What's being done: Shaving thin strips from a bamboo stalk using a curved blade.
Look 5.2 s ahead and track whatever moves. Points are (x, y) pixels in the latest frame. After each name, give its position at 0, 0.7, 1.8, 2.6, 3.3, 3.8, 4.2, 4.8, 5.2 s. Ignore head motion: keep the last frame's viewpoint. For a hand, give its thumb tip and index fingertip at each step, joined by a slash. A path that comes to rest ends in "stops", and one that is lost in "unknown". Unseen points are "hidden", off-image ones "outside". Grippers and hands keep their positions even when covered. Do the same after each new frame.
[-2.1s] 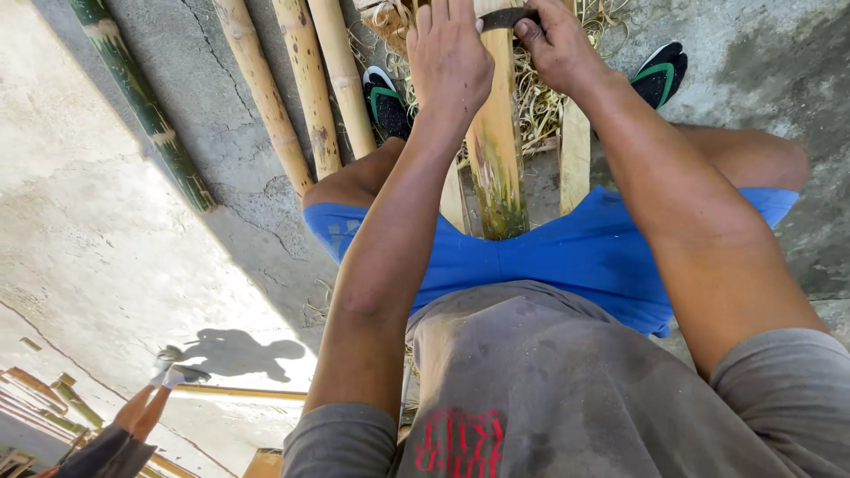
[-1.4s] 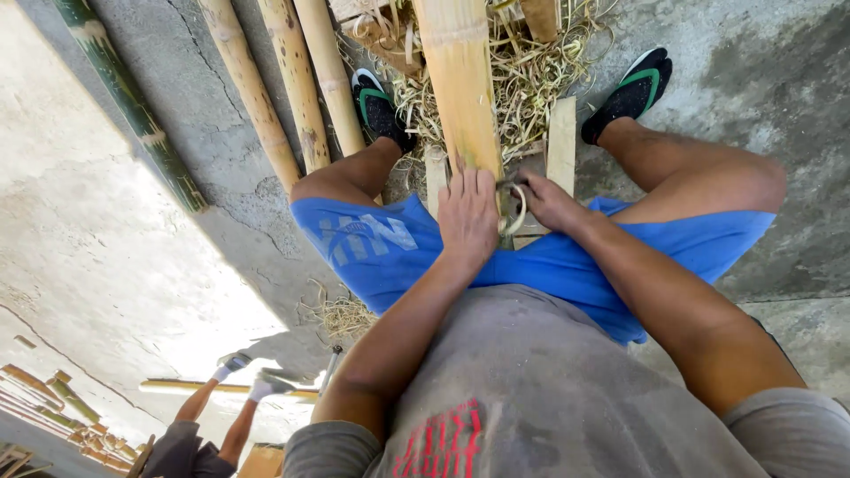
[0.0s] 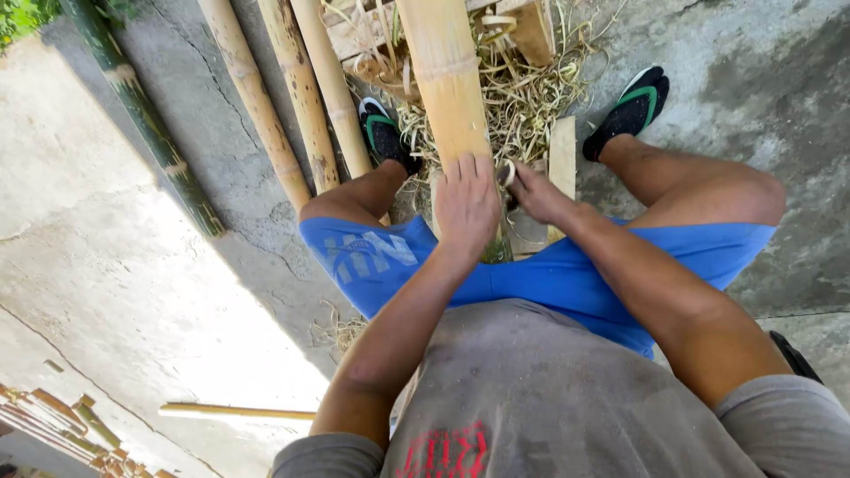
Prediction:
curved dark blade: (509, 183) (481, 80) (502, 209) (497, 212) (556, 79) (512, 51) (466, 75) (478, 123) (495, 227)
thick shaved bamboo stalk: (452, 96) (452, 96) (452, 96) (452, 96) (445, 94) (461, 99) (463, 128) stops
left hand: (488, 175)/(482, 167) (448, 90)/(437, 85) (476, 221)/(472, 210) (464, 234)/(449, 218) (486, 143)/(437, 106) (466, 146)/(479, 102) (416, 94)/(400, 75) (436, 129)/(428, 135) (454, 230)/(448, 232)
right hand: (504, 176)/(497, 170) (488, 88)/(495, 90) (512, 204)/(517, 202) (518, 213)/(518, 211) (562, 118)/(551, 128) (512, 81)/(518, 87) (495, 83)/(511, 90) (496, 128)/(516, 133) (511, 222)/(528, 226)

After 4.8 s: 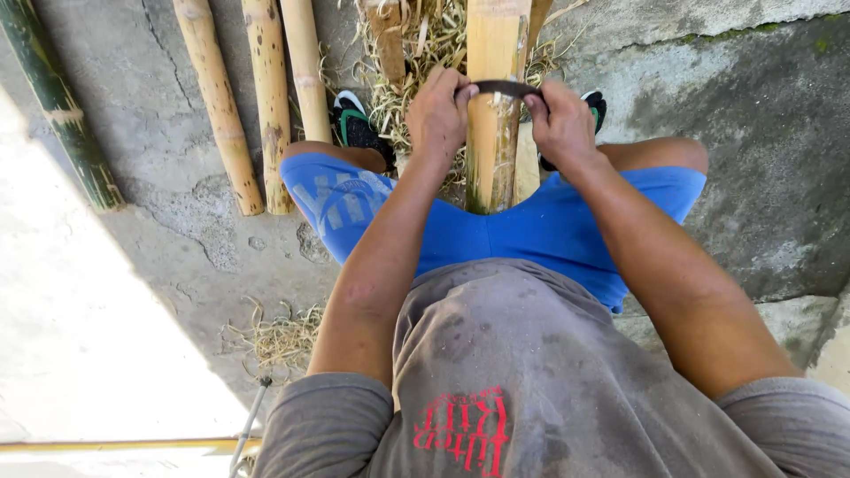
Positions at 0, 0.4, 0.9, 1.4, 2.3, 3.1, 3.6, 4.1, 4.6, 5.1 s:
curved dark blade: (513, 88) (507, 197) (519, 26) (517, 129) (523, 19) (503, 213) (514, 10) (507, 187) (518, 107) (524, 10)
left hand: (473, 87)/(462, 93) (468, 197)/(461, 199) (470, 23)/(463, 26) (473, 134)/(470, 136) (476, 17)/(469, 26) (474, 210)/(473, 212) (463, 13)/(460, 24) (469, 187)/(470, 192) (487, 107)/(478, 114) (484, 2)/(475, 3)
right hand: (527, 96)/(543, 104) (521, 194)/(534, 200) (536, 37)/(552, 46) (528, 144)/(540, 149) (540, 38)/(547, 49) (527, 211)/(520, 207) (537, 23)/(547, 27) (525, 183)/(533, 188) (531, 120)/(536, 127) (542, 20)/(540, 10)

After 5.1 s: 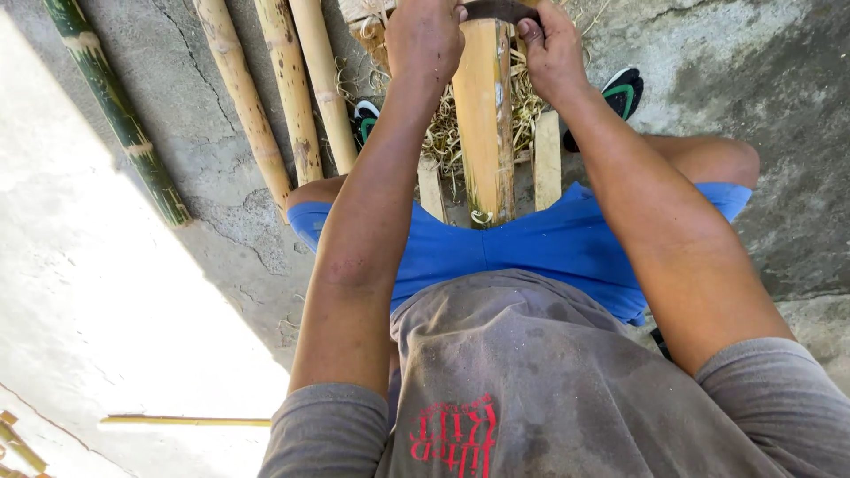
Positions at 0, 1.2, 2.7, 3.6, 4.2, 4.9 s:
curved dark blade: (505, 11) (505, 4) (503, 14) (509, 8) (517, 195) (518, 84)
left hand: (461, 9)/(452, 11) (463, 0)/outside outside outside/(453, 10) (488, 190)/(481, 193) (479, 89)/(476, 93)
right hand: (526, 19)/(524, 8) (521, 18)/(527, 25) (519, 37)/(521, 44) (519, 36)/(523, 51) (530, 192)/(536, 197) (530, 98)/(536, 104)

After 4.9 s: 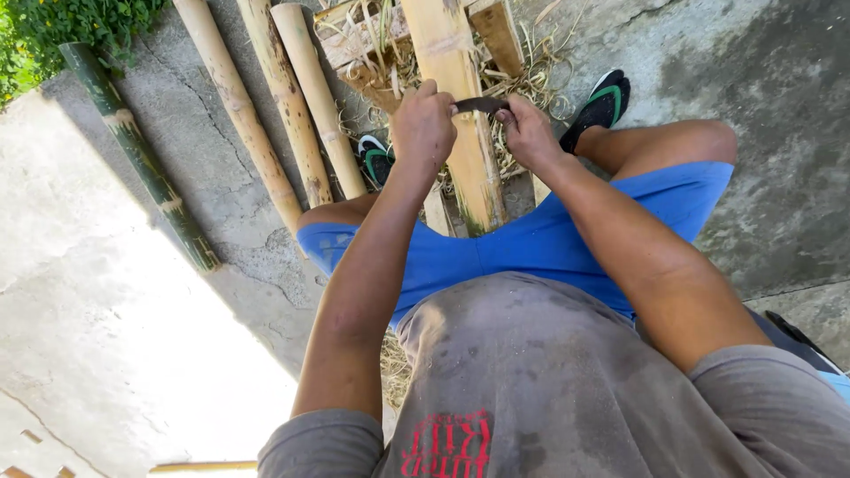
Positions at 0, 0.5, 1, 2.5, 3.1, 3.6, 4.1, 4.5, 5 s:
curved dark blade: (487, 104) (504, 160) (468, 46) (513, 236) (474, 81) (484, 110) (509, 218) (510, 149) outside
thick shaved bamboo stalk: (456, 88) (456, 88) (456, 88) (456, 88) (456, 88) (456, 88) (456, 88) (456, 88) (436, 65)
left hand: (451, 113)/(450, 117) (471, 168)/(466, 174) (427, 48)/(424, 48) (484, 239)/(480, 240) (442, 79)/(437, 82) (450, 104)/(442, 107) (478, 220)/(472, 222) (457, 159)/(436, 144) (483, 141)/(445, 116)
right hand: (502, 114)/(509, 119) (518, 164)/(525, 168) (481, 57)/(492, 63) (529, 233)/(527, 231) (499, 91)/(497, 88) (500, 117)/(496, 111) (523, 215)/(525, 214) (524, 173)/(523, 176) (538, 34)/(529, 50)

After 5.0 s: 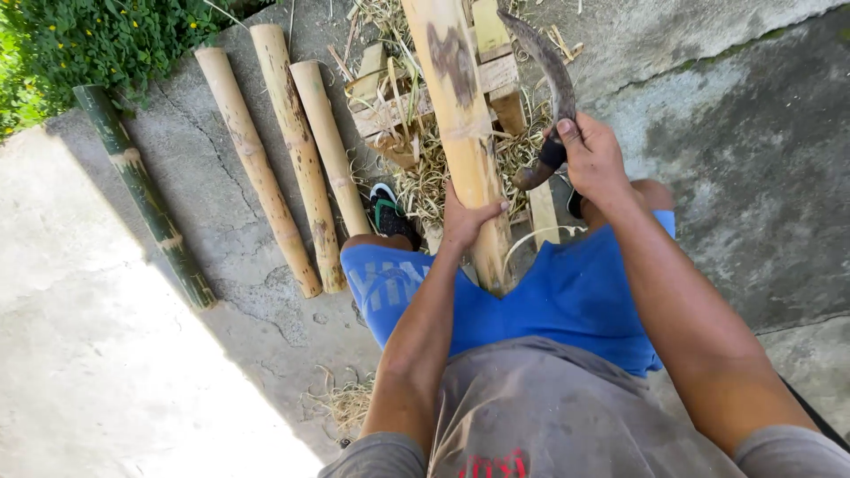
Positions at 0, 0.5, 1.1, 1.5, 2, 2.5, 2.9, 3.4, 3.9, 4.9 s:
curved dark blade: (559, 82) (517, 102) (466, 131) (480, 173) (497, 276) (461, 145) (481, 250) (467, 156) (481, 164) (478, 135)
thick shaved bamboo stalk: (464, 135) (469, 168) (474, 192) stops
left hand: (504, 203)/(466, 175) (493, 208)/(479, 171) (434, 132)/(428, 132) (448, 170)/(443, 171) (467, 280)/(466, 279) (430, 143)/(430, 145) (449, 245)/(451, 247) (432, 160)/(432, 166) (447, 165)/(442, 170) (440, 136)/(436, 137)
right hand: (562, 121)/(552, 131) (537, 119)/(533, 141) (481, 139)/(497, 145) (491, 177)/(512, 182) (509, 275)/(524, 274) (473, 155)/(494, 158) (489, 253)/(508, 258) (484, 162)/(502, 166) (496, 170)/(512, 176) (490, 139)/(486, 134)

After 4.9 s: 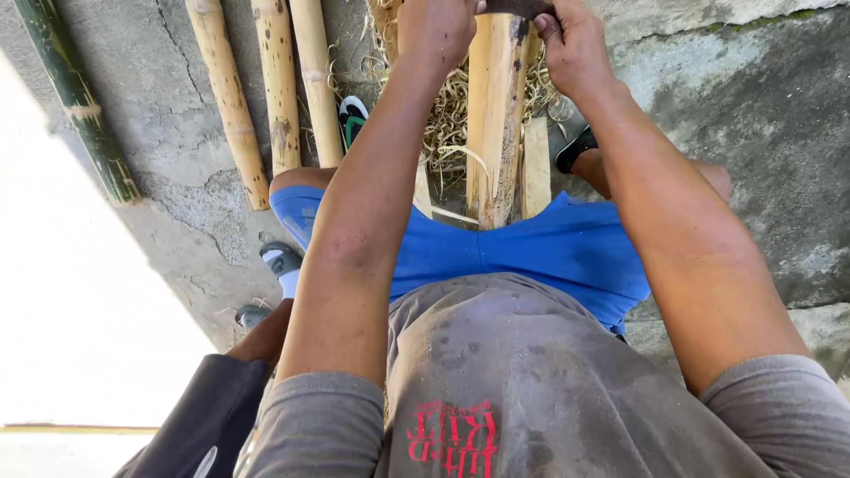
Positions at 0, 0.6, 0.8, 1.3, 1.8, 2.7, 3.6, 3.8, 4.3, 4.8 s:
curved dark blade: (523, 7) (524, 84) (516, 147) (515, 108) outside (516, 168) (520, 118) (510, 223) (535, 30) (531, 81)
left hand: outside/(467, 4) (487, 71)/(476, 83) (487, 141)/(480, 148) (483, 110)/(474, 124) outside (481, 172)/(472, 181) (480, 113)/(473, 128) (486, 218)/(479, 224) (497, 21)/(497, 21) (494, 63)/(486, 73)
right hand: (540, 12)/(537, 5) (536, 96)/(550, 104) (532, 155)/(543, 162) (539, 121)/(538, 124) (538, 13)/(549, 24) (528, 170)/(531, 175) (531, 127)/(530, 132) (526, 216)/(520, 213) (540, 47)/(537, 53) (534, 95)/(531, 99)

